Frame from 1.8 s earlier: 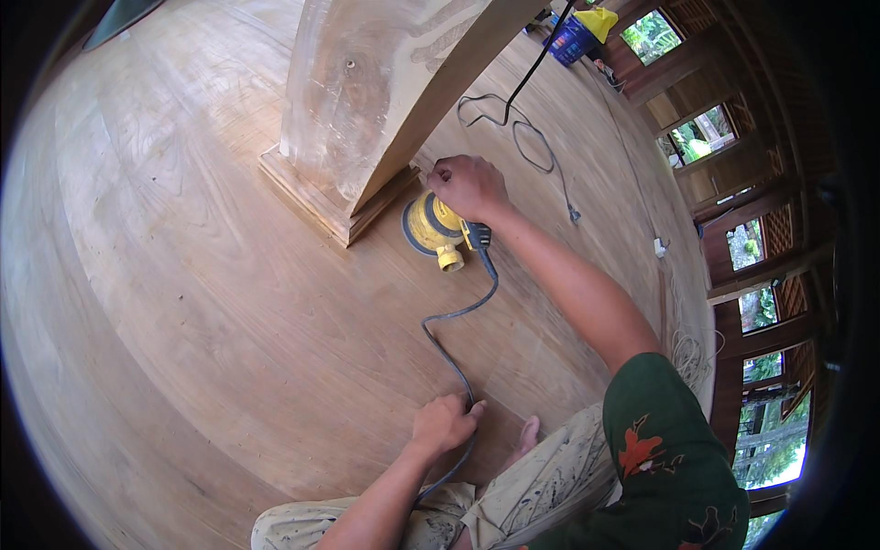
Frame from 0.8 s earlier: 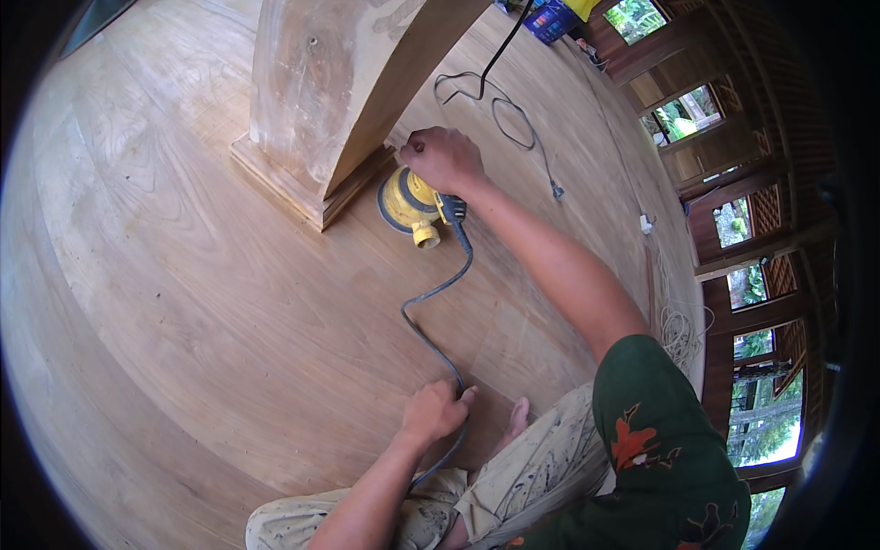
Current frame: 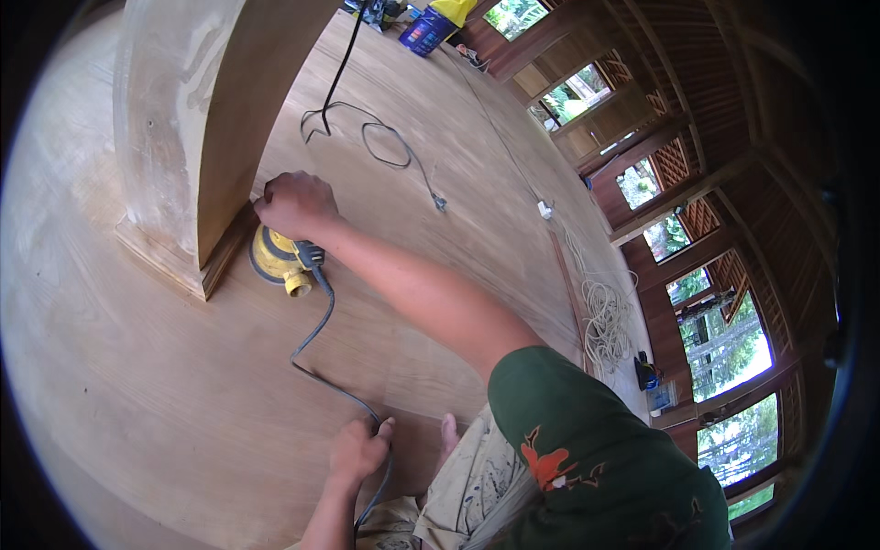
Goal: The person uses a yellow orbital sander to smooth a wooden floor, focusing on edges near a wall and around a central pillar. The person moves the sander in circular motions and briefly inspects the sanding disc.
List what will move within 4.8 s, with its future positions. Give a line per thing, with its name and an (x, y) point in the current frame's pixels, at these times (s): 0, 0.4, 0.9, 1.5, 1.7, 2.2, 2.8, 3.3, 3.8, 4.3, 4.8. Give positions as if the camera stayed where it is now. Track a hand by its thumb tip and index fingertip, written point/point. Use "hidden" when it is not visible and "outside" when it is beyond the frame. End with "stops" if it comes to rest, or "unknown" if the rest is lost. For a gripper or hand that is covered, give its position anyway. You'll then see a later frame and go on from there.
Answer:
black sander power cord: (297, 364) (293, 365) (292, 365) (299, 365) (303, 365) (316, 367) stops

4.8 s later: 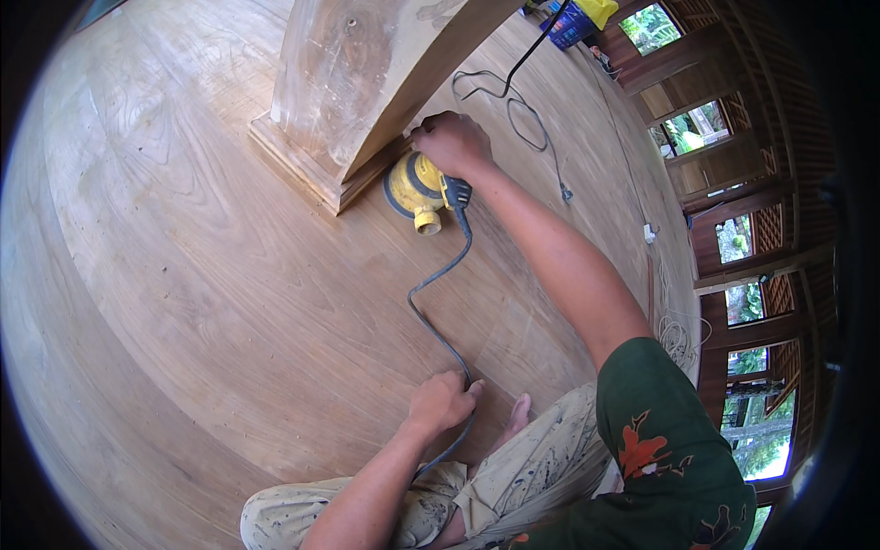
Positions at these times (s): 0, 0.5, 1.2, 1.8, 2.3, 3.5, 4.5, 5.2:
yellow orbital sander: (422, 184) (427, 183) (429, 184) (428, 183) (454, 206) (429, 198) (529, 293) (435, 189)
black sander power cord: (415, 309) (417, 309) (416, 309) (418, 308) (419, 308) (418, 309) (464, 317) (425, 307)
right hand: (417, 132)/(424, 138) (425, 134)/(430, 139) (428, 133)/(431, 138) (425, 132)/(430, 137) (454, 159)/(460, 165) (429, 149)/(430, 154) (545, 257)/(542, 261) (435, 140)/(440, 148)

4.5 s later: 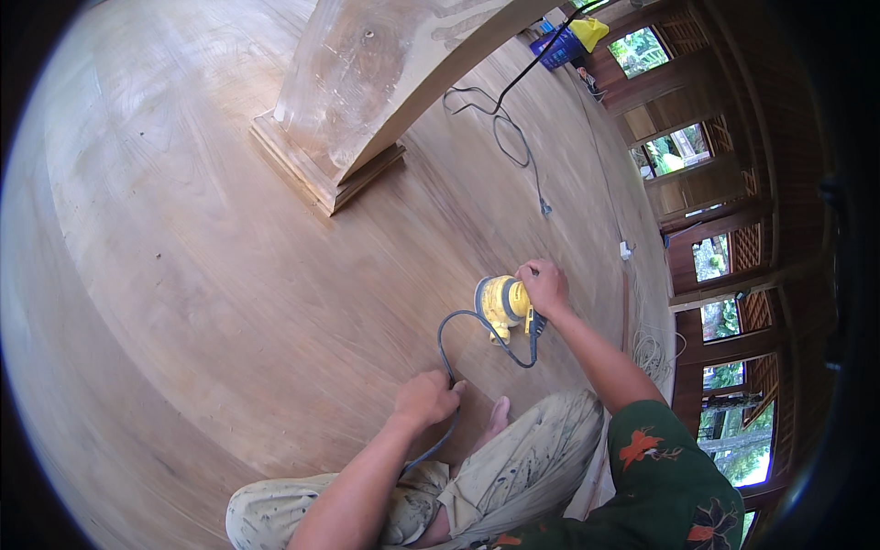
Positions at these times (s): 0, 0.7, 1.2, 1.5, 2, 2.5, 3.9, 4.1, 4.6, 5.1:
yellow orbital sander: (509, 301) (424, 198) (418, 193) (407, 195) (477, 211) (391, 202) (382, 200) (388, 200) (397, 196) (426, 195)
black sander power cord: (445, 322) (409, 311) (407, 311) (392, 305) (434, 346) (412, 359) (406, 361) (407, 360) (404, 358) (401, 345)
left hand: (464, 384)/(445, 389) (467, 381)/(449, 386) (466, 381)/(448, 387) (457, 380)/(440, 388) (479, 241)/(469, 199) (412, 181)/(389, 140) (398, 178)/(393, 137) (404, 179)/(400, 142) (415, 175)/(409, 135) (446, 173)/(441, 137)
right hand: (525, 268)/(521, 272) (426, 151)/(430, 159) (419, 145)/(424, 151) (412, 129)/(418, 128) (446, 363)/(450, 344) (398, 478)/(393, 468) (413, 489)/(405, 473) (414, 485)/(405, 471) (412, 485)/(402, 471) (408, 484)/(398, 472)

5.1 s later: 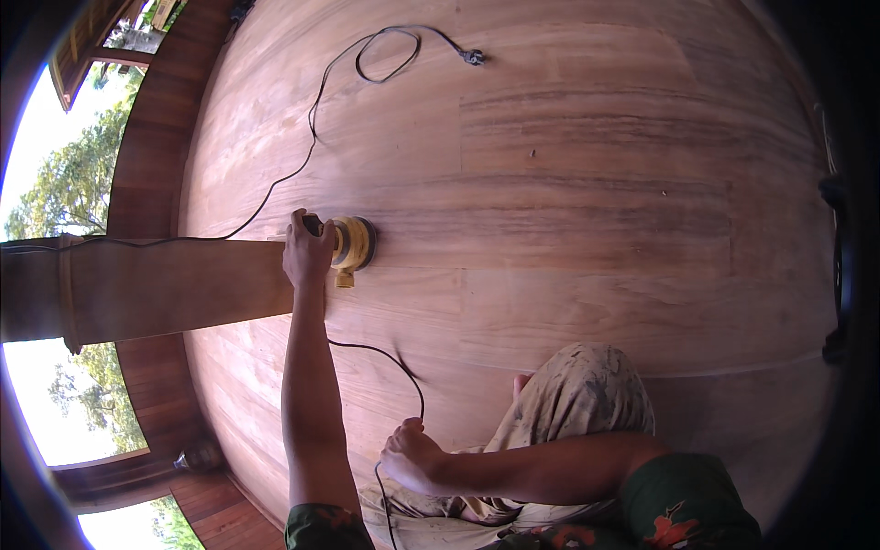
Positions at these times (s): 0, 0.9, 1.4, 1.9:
yellow orbital sander: (342, 243) (338, 226) (352, 271) (357, 285)
left hand: (329, 222)/(303, 210) (326, 203)/(301, 194) (341, 256)/(316, 238) (345, 272)/(320, 252)

